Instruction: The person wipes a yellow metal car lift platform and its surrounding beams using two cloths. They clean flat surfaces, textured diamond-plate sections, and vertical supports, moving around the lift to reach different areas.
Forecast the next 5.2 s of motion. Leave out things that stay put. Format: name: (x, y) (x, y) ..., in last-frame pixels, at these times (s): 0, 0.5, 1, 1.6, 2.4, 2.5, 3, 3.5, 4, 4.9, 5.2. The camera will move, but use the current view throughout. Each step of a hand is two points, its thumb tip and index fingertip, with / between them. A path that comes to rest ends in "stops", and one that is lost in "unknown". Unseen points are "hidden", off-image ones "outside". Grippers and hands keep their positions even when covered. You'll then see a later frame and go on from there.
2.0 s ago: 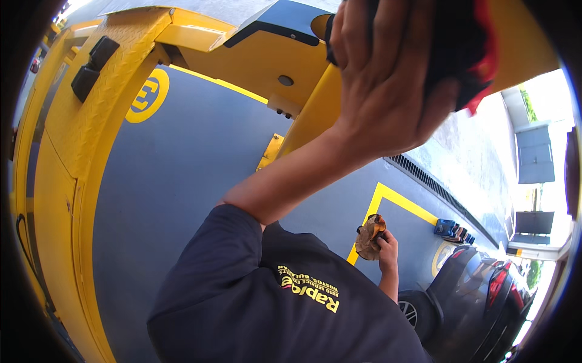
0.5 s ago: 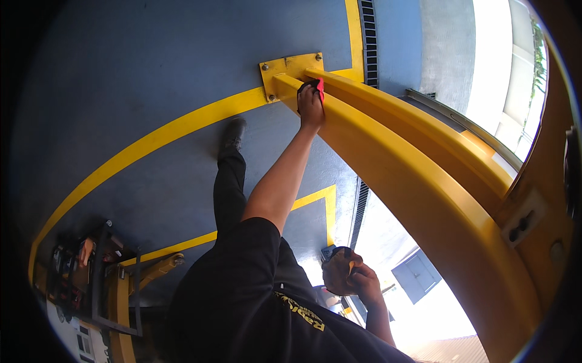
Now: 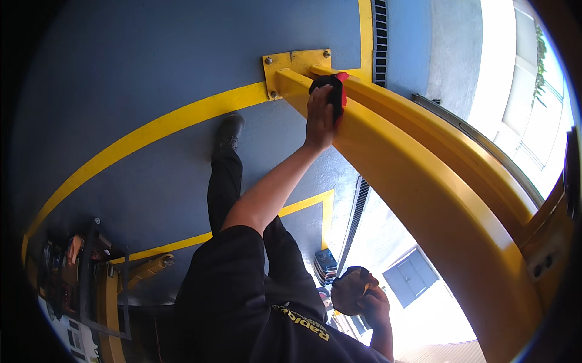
red and black cloth: (330, 93) (332, 128) (491, 362) (418, 251) (417, 359) outside hidden hidden hidden hidden hidden
dirty brown cloth: (352, 290) (354, 286) (403, 284) (452, 245) (530, 161) (543, 153) hidden hidden hidden hidden hidden
left hand: (333, 108)/(331, 90) (336, 129)/(327, 109) unknown
right hand: (359, 300)/(356, 287) (363, 292)/(359, 281) (405, 288)/(410, 279) (457, 246)/(463, 237) (532, 163)/(537, 153) (547, 154)/(552, 144) unknown

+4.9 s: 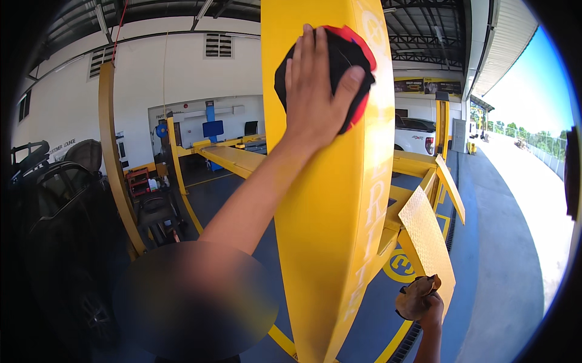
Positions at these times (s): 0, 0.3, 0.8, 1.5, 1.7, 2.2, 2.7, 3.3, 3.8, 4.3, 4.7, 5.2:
red and black cloth: (329, 77) (296, 23) (313, 235) (316, 330) (324, 288) (323, 347) (309, 337) (335, 345) (336, 301) (350, 278) (334, 343) (334, 335)
dirty brown cloth: (417, 298) (423, 293) (411, 299) (418, 313) (423, 315) (427, 316) (427, 333) (425, 321) (450, 317) (431, 304) (409, 292) (413, 288)
left hand: (347, 70)/(313, 31) (305, 13)/outside (399, 172)/(358, 102) (310, 322)/(304, 324) (335, 282)/(308, 273) (313, 343)/(319, 341) (297, 333)/(302, 333) (322, 337)/(331, 329) (338, 295)/(318, 267) (360, 288)/(364, 266) (343, 350)/(348, 344) (342, 344)/(344, 339)
right hand: (427, 298)/(421, 286) (432, 294)/(426, 284) (432, 303)/(426, 295) (426, 307)/(416, 303) (427, 308)/(420, 305) (439, 319)/(433, 315) (434, 326)/(427, 324) (436, 317)/(429, 313) (459, 312)/(452, 307) (440, 301)/(433, 296) (419, 288)/(412, 287) (419, 281)/(410, 281)

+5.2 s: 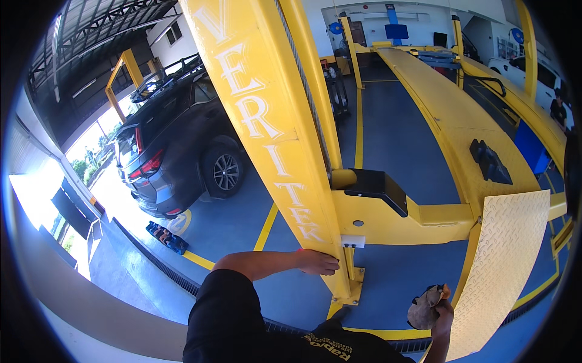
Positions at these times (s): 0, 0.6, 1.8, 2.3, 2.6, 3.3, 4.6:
red and black cloth: (327, 260) (340, 176) outside outside outside (292, 119) (324, 241)
dirty brown cloth: (426, 307) (418, 317) (410, 294) (415, 304) (419, 300) (410, 312) (422, 360)
left hand: (323, 273)/(329, 271) (319, 183)/(332, 172) outside outside unknown
right hand: (438, 307)/(435, 296) (428, 317)/(423, 307) (425, 287)/(421, 281) (422, 298)/(417, 292) (429, 302)/(423, 296) (422, 313)/(415, 305) (430, 360)/(428, 356)

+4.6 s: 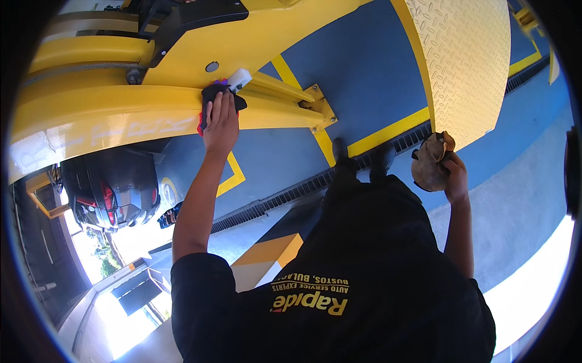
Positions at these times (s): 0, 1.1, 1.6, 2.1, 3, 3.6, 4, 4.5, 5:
red and black cloth: (221, 104) (281, 129) (256, 115) (292, 118) (293, 123) (283, 121) (310, 110) (291, 100) (251, 113)
dirty brown cloth: (433, 162) (406, 31) outside hidden outside hidden outside outside (281, 1)
left hand: (231, 113)/(229, 95) (273, 137)/(273, 132) (250, 124)/(242, 125) (286, 122)/(286, 123) (290, 126)/(289, 127) (280, 121)/(276, 119) (302, 118)/(300, 112) (276, 107)/(271, 96) (238, 121)/(233, 111)
right hand: (443, 159)/(437, 154) (423, 27)/(409, 15) outside unknown

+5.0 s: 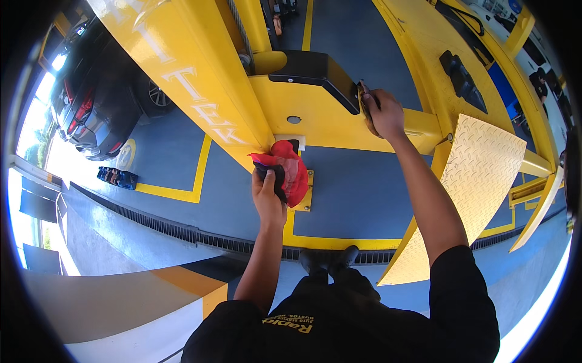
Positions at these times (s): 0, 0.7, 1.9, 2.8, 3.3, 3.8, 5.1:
red and black cloth: (282, 172) (289, 217) (342, 121) (351, 135) (392, 139) (395, 118) (372, 218)
dirty brown cloth: (367, 107) (289, 99) (397, 237) (396, 246) (377, 249) (397, 278) (421, 283)
left hand: (267, 170)/(269, 160) (278, 214)/(280, 201) (352, 131)/(343, 110) (359, 148)/(354, 131) (385, 148)/(405, 145) (400, 135)/(400, 101) (368, 217)/(373, 213)
right hand: (365, 95)/(368, 97) (280, 120)/(265, 111) (402, 231)/(395, 229) (399, 244)/(392, 242) (384, 249)/(378, 244) (405, 276)/(398, 274) (432, 282)/(432, 272)

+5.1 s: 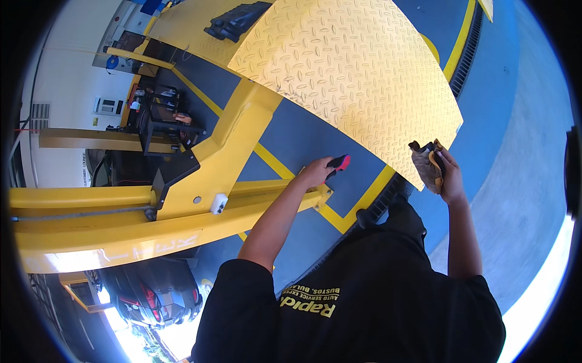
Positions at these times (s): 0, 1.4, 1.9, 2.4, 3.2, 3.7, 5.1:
red and black cloth: (336, 166) (252, 59) (252, 50) (260, 47) (243, 56) (226, 47) (214, 31)
dirty brown cloth: (428, 166) outside (290, 47) (298, 68) (346, 73) (286, 58) (399, 143)
left hand: (331, 169)/(334, 161) (250, 66)/(247, 44) (250, 59)/(242, 42) (254, 60)/(248, 43) (234, 60)/(237, 42) (227, 46)/(219, 38) (215, 30)/(208, 24)
right hand: (437, 154)/(429, 145) outside (274, 52)/(275, 26) (284, 65)/(287, 38) (326, 75)/(336, 50) (259, 60)/(276, 32) (392, 128)/(409, 124)

